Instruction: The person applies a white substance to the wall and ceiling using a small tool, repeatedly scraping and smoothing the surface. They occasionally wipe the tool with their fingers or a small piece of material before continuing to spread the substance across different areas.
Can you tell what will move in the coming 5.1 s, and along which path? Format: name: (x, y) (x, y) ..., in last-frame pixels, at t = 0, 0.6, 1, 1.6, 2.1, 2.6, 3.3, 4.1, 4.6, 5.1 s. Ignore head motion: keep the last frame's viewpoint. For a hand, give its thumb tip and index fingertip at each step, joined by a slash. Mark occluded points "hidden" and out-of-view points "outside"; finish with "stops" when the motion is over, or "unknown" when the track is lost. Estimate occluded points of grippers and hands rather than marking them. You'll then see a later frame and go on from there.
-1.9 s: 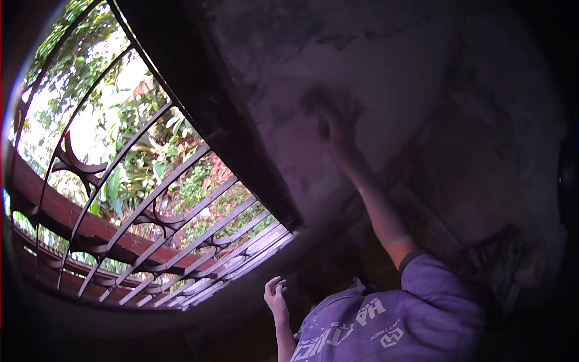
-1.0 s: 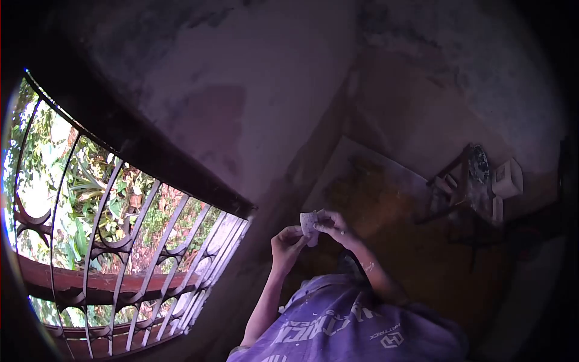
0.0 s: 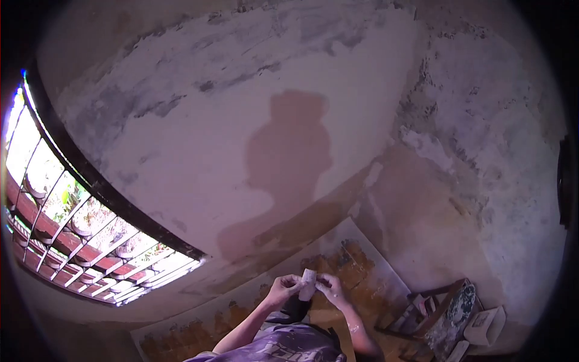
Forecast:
small folded piece of whitish sandpaper: (308, 283) (331, 239) (326, 222) (315, 241) (280, 145) (259, 195) (249, 203) (273, 115) (287, 202) (288, 195)
left hand: (303, 284)/(304, 284) (332, 238)/(332, 235) (326, 223)/(322, 219) (317, 239)/(313, 243) (281, 255)/(272, 250) (255, 283)/(250, 278) (252, 287)/(249, 281) (257, 283)/(253, 278) (273, 272)/(269, 268) (283, 273)/(278, 269)
right hand: (315, 285)/(313, 280) (339, 242)/(338, 237) (332, 233)/(326, 222) (325, 247)/(311, 236) (293, 158)/(295, 150) (267, 204)/(252, 197) (261, 208)/(235, 203) (288, 152)/(272, 130) (296, 212)/(276, 201) (299, 205)/(278, 190)

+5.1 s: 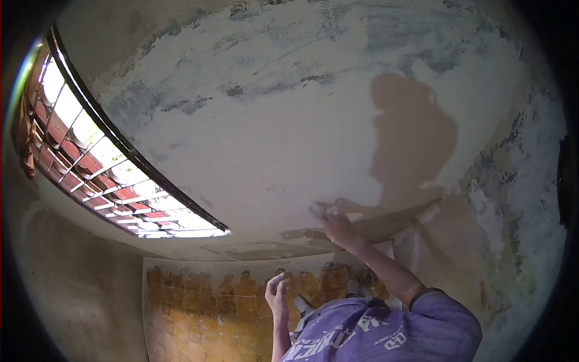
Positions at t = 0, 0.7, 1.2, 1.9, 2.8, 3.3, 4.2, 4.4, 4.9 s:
small folded piece of whitish sandpaper: (321, 213) (328, 232) (324, 252) (328, 264) (319, 277) (284, 248) (302, 133) (292, 221) (343, 163)
left hand: (282, 282)/(281, 276) (283, 275)/(283, 269) (317, 256)/(319, 252) (327, 264)/(326, 256) (313, 283)/(310, 275) (284, 271)/(280, 264) (246, 275)/(245, 265) (248, 274)/(247, 265) (254, 273)/(253, 264)
right hand: (329, 226)/(312, 206) (333, 238)/(328, 214) (331, 251)/(337, 223) (344, 264)/(338, 264) (325, 280)/(321, 276) (297, 257)/(293, 251) (303, 173)/(292, 151) (292, 233)/(282, 223) (338, 187)/(336, 175)

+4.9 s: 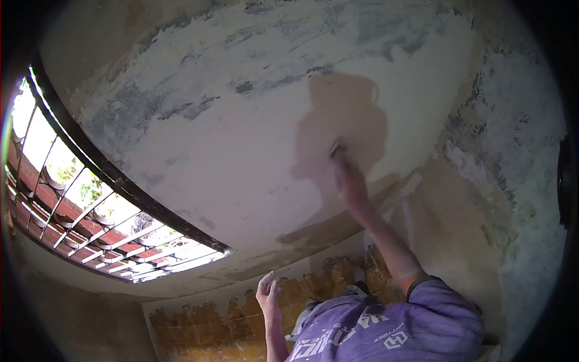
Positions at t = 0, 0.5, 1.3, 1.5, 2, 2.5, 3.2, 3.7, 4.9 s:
small folded piece of whitish sandpaper: (338, 149) (330, 253) (358, 234) (378, 135) (350, 190) (336, 212) (296, 216) (317, 228) (360, 210)
left hand: (276, 282)/(271, 274) (319, 257)/(316, 252) (353, 242)/(341, 238) (351, 248)/(338, 246) (325, 275)/(316, 273) (294, 283)/(292, 278) (281, 286)/(281, 280) (284, 288)/(285, 282) (328, 259)/(327, 257)
right hand: (338, 173)/(335, 162) (335, 256)/(329, 248) (365, 233)/(361, 231) (383, 165)/(380, 150) (357, 203)/(342, 194) (341, 212)/(324, 205) (306, 228)/(284, 217) (328, 228)/(312, 220) (369, 217)/(359, 204)

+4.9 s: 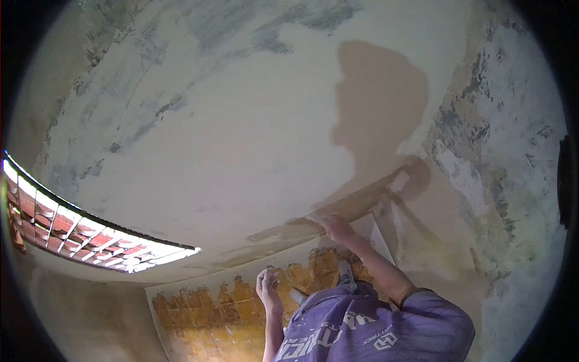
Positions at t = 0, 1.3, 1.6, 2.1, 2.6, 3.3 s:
small folded piece of whitish sandpaper: (318, 219) (306, 232) (315, 181) (297, 166) (249, 184) (181, 170)
left hand: (266, 275)/(268, 271) (281, 276)/(280, 270) (274, 280)/(273, 273) (239, 292)/(239, 286) (227, 294)/(228, 288) (211, 294)/(213, 289)
right hand: (328, 227)/(315, 213) (317, 239)/(300, 234) (321, 201)/(306, 186) (312, 198)/(299, 178) (274, 212)/(250, 194) (212, 205)/(176, 190)

